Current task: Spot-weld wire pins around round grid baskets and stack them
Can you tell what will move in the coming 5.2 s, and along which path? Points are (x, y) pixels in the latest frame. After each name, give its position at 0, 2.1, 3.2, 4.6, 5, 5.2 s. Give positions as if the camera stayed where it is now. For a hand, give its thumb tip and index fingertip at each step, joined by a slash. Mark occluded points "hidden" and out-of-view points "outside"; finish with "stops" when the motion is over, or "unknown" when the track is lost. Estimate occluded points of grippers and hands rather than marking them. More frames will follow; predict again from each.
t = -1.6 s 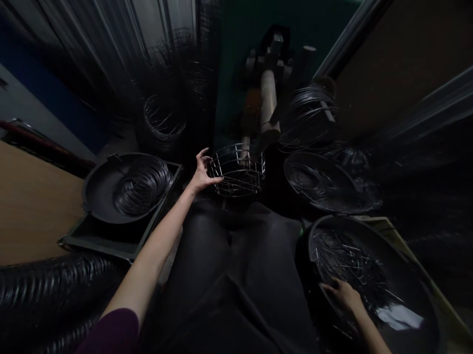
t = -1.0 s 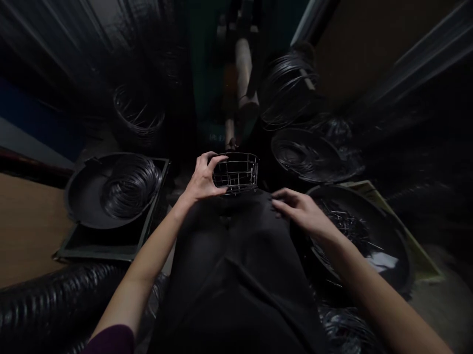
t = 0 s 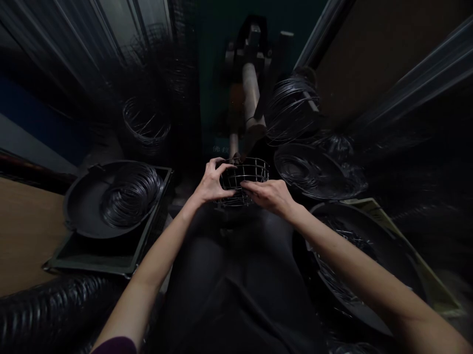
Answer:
round wire grid basket: (242, 181) (228, 185) (241, 178) (233, 171) (233, 170) (227, 173)
left hand: (233, 192)/(235, 169) (217, 195)/(205, 161) (230, 188)/(231, 165) (217, 182)/(206, 151) (217, 184)/(198, 159) (213, 187)/(194, 160)
right hand: (246, 189)/(241, 186) (319, 235)/(321, 236) (244, 185)/(238, 176) (316, 226)/(318, 229) (322, 270)/(330, 274) (335, 249)/(338, 255)

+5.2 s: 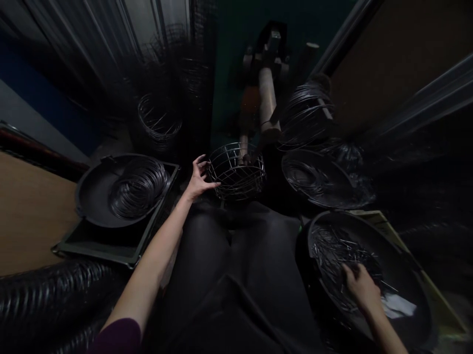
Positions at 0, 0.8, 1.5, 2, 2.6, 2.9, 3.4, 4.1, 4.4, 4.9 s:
round wire grid basket: (236, 172) (251, 187) (250, 179) (247, 181) (248, 168) (248, 166) (246, 166) (235, 168) (235, 174) (243, 183)
left hand: (222, 184)/(205, 157) (236, 196)/(244, 171) (236, 186)/(244, 164) (238, 184)/(243, 161) (239, 168)/(243, 146) (239, 168)/(243, 146) (240, 167)/(240, 145) (226, 179)/(210, 149) (224, 185)/(219, 159) (235, 196)/(237, 174)
right hand: (339, 256)/(342, 262) (250, 198)/(244, 188) (254, 185)/(248, 178) (259, 181)/(257, 178) (261, 164)/(263, 162) (322, 225)/(321, 226) unknown

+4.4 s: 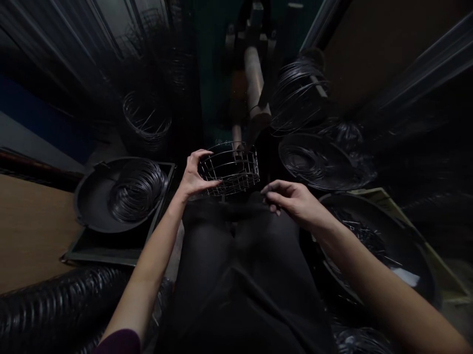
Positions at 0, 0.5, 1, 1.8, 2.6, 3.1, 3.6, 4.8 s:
round wire grid basket: (229, 169) (238, 177) (246, 177) (240, 176) (239, 161) (236, 160) (228, 174) (243, 184)
left hand: (220, 181)/(211, 155) (231, 191)/(231, 168) (237, 190)/(238, 168) (237, 179)/(237, 159) (236, 159)/(235, 133) (220, 177)/(205, 152) (218, 184)/(207, 152) (232, 195)/(234, 174)
right hand: (266, 197)/(264, 193) (250, 195)/(248, 194) (248, 191)/(242, 180) (248, 176)/(241, 170) (253, 153)/(253, 153) (325, 257)/(339, 264) (334, 232)/(344, 240) (245, 199)/(243, 181)

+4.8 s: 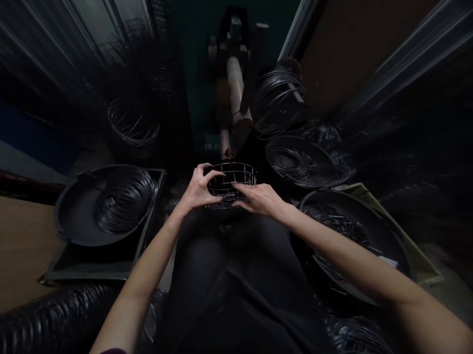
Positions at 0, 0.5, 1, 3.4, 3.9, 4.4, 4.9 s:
round wire grid basket: (231, 186) (232, 176) (230, 177) (120, 344) (121, 351) hidden hidden
round wire grid basket: hidden hidden hidden hidden hidden (231, 242) (233, 230)
left hand: (221, 197)/(223, 176) (224, 186)/(224, 164) (223, 183)/(222, 160) (98, 341)/(102, 337) outside (165, 255)/(165, 245) (213, 210)/(210, 206)
right hand: (234, 200)/(231, 182) (239, 183)/(231, 174) (238, 179)/(231, 171) unknown

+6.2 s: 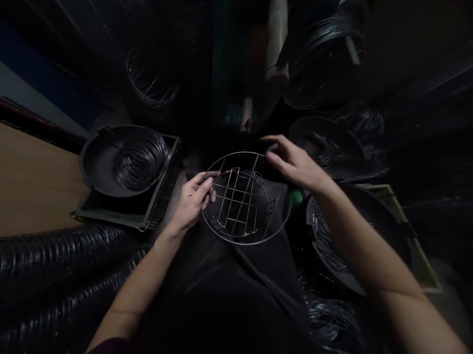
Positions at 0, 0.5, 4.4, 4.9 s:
metal wire ring: hidden hidden (138, 166) (99, 139)
left hand: (218, 177)/(222, 172) (210, 183)/(212, 173) (136, 163)/(133, 174) (82, 158)/(91, 155)
right hand: (258, 156)/(252, 147) (258, 167)/(251, 165) (246, 231)/(238, 232) (269, 222)/(261, 212)

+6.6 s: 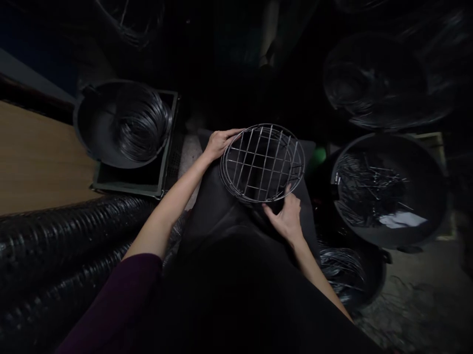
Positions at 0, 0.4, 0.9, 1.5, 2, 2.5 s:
metal wire ring: (262, 165) (260, 167) (261, 162) (259, 166) (257, 157) (255, 162)
metal wire ring: (262, 164) (260, 166) (261, 161) (259, 165) (257, 156) (257, 159)
left hand: (241, 135)/(246, 130) (238, 125)/(241, 122) (248, 131)/(252, 120) (246, 132)/(248, 125) (245, 128)/(244, 120) (248, 128)/(252, 89)
right hand: (263, 203)/(286, 183) (271, 197)/(287, 180) (302, 173)/(305, 159) (288, 189)/(291, 177) (258, 194)/(288, 173) (337, 177)/(340, 180)

